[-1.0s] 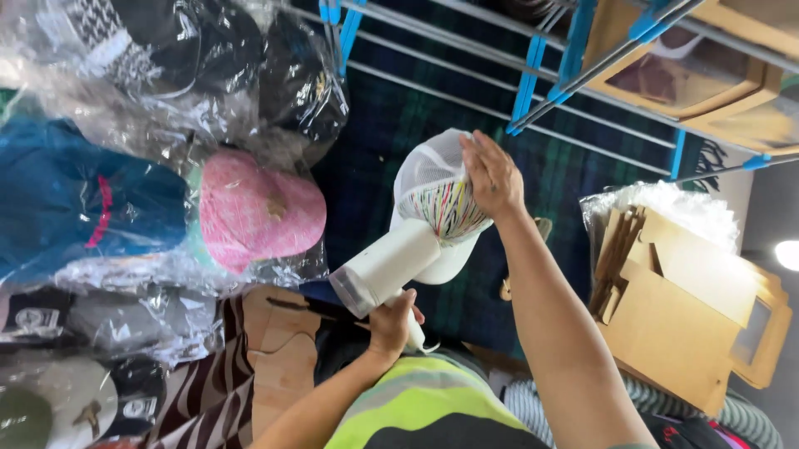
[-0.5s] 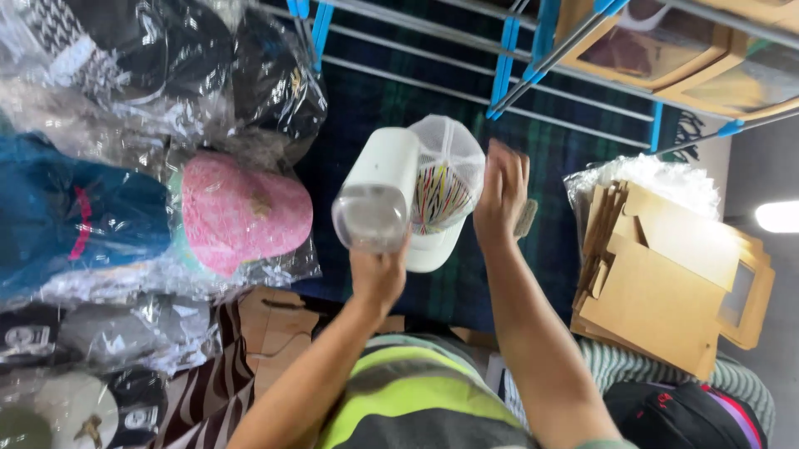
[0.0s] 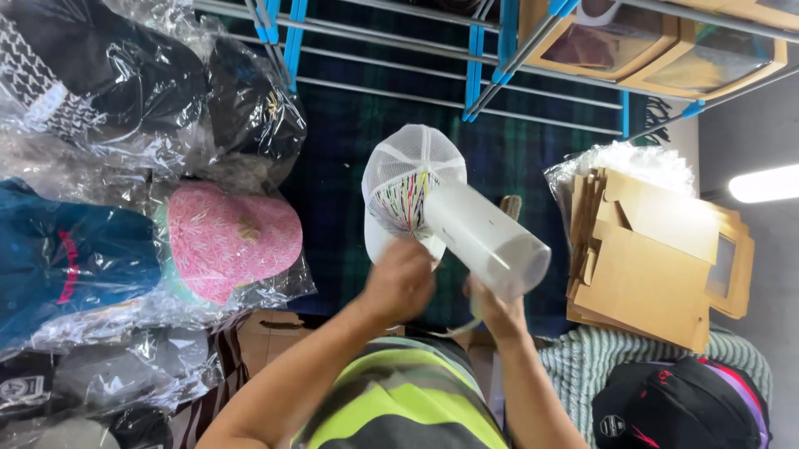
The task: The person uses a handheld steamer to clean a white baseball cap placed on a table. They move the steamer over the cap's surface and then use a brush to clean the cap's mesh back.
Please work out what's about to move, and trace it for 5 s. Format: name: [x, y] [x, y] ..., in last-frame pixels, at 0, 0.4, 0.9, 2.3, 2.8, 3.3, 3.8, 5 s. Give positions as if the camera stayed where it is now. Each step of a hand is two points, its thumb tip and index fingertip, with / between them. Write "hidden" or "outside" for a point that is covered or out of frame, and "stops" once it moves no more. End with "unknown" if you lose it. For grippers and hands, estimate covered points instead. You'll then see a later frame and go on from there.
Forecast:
white handheld steamer: [484, 239] [476, 228] [468, 198] [388, 275] [448, 279] [487, 259] [385, 256] [292, 166]
left hand: [430, 272]/[435, 270] [413, 148]/[419, 131] [410, 148]/[416, 129] [412, 148]/[416, 128] [410, 149]/[414, 128] [364, 210]/[366, 208] [340, 235]/[374, 233] [312, 190]/[307, 190]
right hand: [470, 269]/[464, 281] [470, 258]/[480, 257] [463, 230]/[483, 220] [414, 285]/[413, 275] [475, 280]/[470, 270] [487, 274]/[503, 268] [405, 285]/[411, 257] [349, 258]/[347, 238]

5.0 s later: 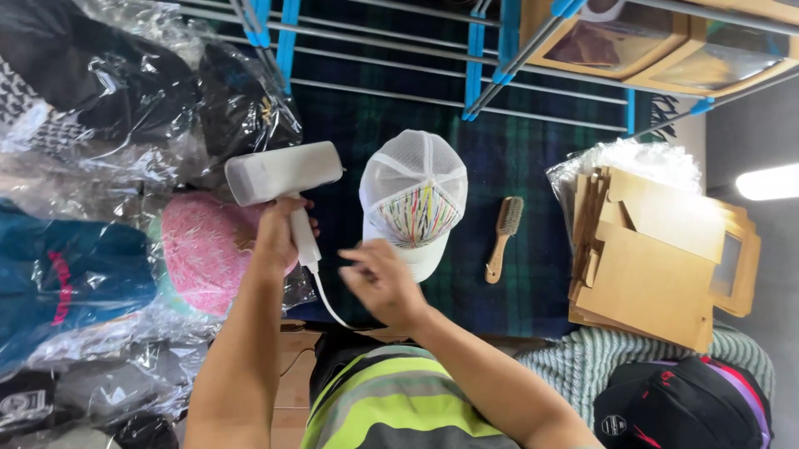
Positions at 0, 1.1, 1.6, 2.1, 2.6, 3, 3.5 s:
wooden brush: [503, 236] [487, 249] [395, 256] [431, 282] [399, 255] [458, 182] [500, 233]
left hand: [305, 201]/[301, 200] [369, 254]/[375, 250] [343, 255]/[372, 262] [369, 257]/[377, 258] stops
right hand: [343, 273]/[340, 253] [480, 276]/[497, 262] [413, 283]/[413, 261] [449, 298]/[451, 286] [421, 266]/[424, 255] [466, 209]/[471, 212] [498, 242]/[505, 250]

